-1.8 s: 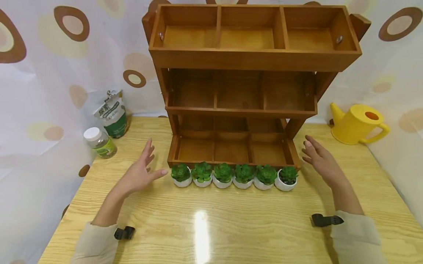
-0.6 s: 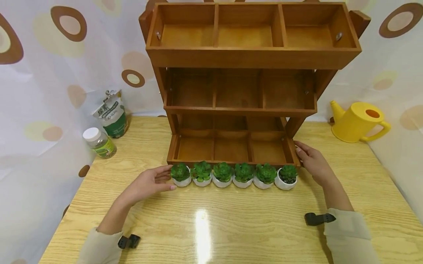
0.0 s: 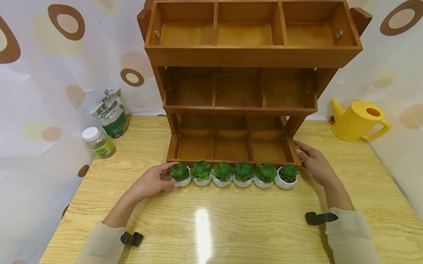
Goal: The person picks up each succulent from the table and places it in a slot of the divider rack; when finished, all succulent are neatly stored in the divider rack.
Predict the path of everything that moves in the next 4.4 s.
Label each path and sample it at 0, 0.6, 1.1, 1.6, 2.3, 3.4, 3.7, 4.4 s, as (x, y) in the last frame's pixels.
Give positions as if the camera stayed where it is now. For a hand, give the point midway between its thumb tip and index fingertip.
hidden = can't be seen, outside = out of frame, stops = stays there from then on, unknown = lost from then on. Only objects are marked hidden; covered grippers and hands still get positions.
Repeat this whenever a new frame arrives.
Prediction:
dark green succulent in white pot: (180, 175) (181, 176) (180, 175) (173, 161) (177, 145) (194, 140) (195, 141) (197, 145)
left hand: (186, 171) (186, 173) (188, 172) (180, 159) (184, 144) (198, 139) (201, 140) (203, 144)

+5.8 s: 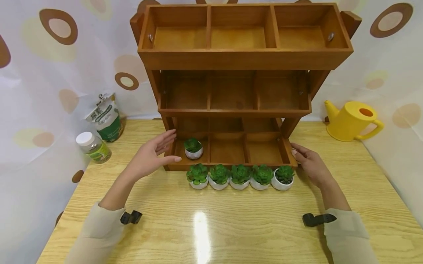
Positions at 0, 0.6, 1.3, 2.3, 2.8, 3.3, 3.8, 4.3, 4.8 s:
light green succulent in white pot: (198, 176) (198, 176) (198, 176) (198, 179) (198, 179) (197, 177) (197, 164) (204, 152) (213, 145)
left hand: (185, 143) (187, 162) (192, 173) (200, 175) (204, 176) (201, 175) (200, 161) (207, 151) (216, 145)

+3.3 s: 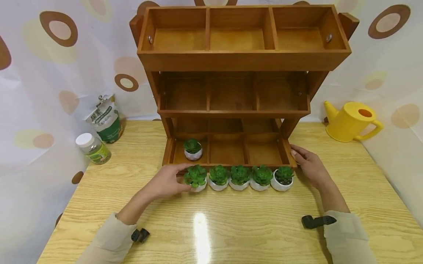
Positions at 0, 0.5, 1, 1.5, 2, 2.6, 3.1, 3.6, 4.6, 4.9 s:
light green succulent in white pot: (196, 178) (197, 165) (204, 153) (213, 146) (218, 141) (225, 141) (228, 145) (231, 148) (229, 149) (227, 149)
left hand: (201, 176) (199, 162) (207, 152) (216, 146) (220, 140) (228, 140) (230, 143) (234, 145) stops

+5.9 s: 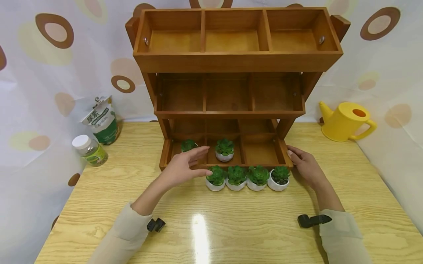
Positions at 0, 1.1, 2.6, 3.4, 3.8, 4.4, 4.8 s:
green rosette succulent in white pot: (215, 178) (215, 178) (217, 182) (215, 183) (216, 174) (231, 158) (244, 151)
left hand: (216, 159) (212, 175) (220, 178) (221, 178) (222, 171) (235, 156) (249, 150)

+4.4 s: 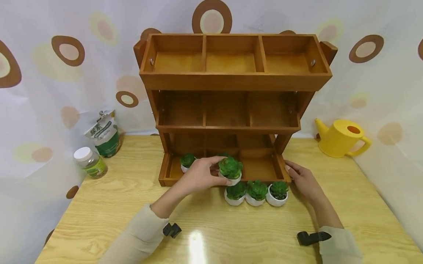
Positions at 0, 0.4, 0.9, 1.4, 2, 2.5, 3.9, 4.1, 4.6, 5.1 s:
green rosette succulent in white pot: (230, 170) (243, 163) (257, 162) (264, 162) (270, 165) (267, 165) stops
left hand: (234, 169) (247, 162) (260, 160) (267, 160) (272, 163) (270, 160) (228, 185) (230, 188) (235, 189) (237, 190)

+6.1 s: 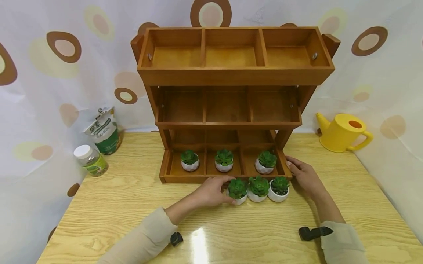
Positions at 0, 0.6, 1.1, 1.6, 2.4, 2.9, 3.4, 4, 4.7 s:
green succulent in white pot: (238, 191) (231, 186) (215, 158) (193, 125) (181, 100) (185, 101) (181, 106) (181, 111) (181, 111)
left hand: (241, 188) (235, 183) (219, 158) (198, 126) (189, 102) (191, 103) (187, 105) (190, 109) (228, 165)

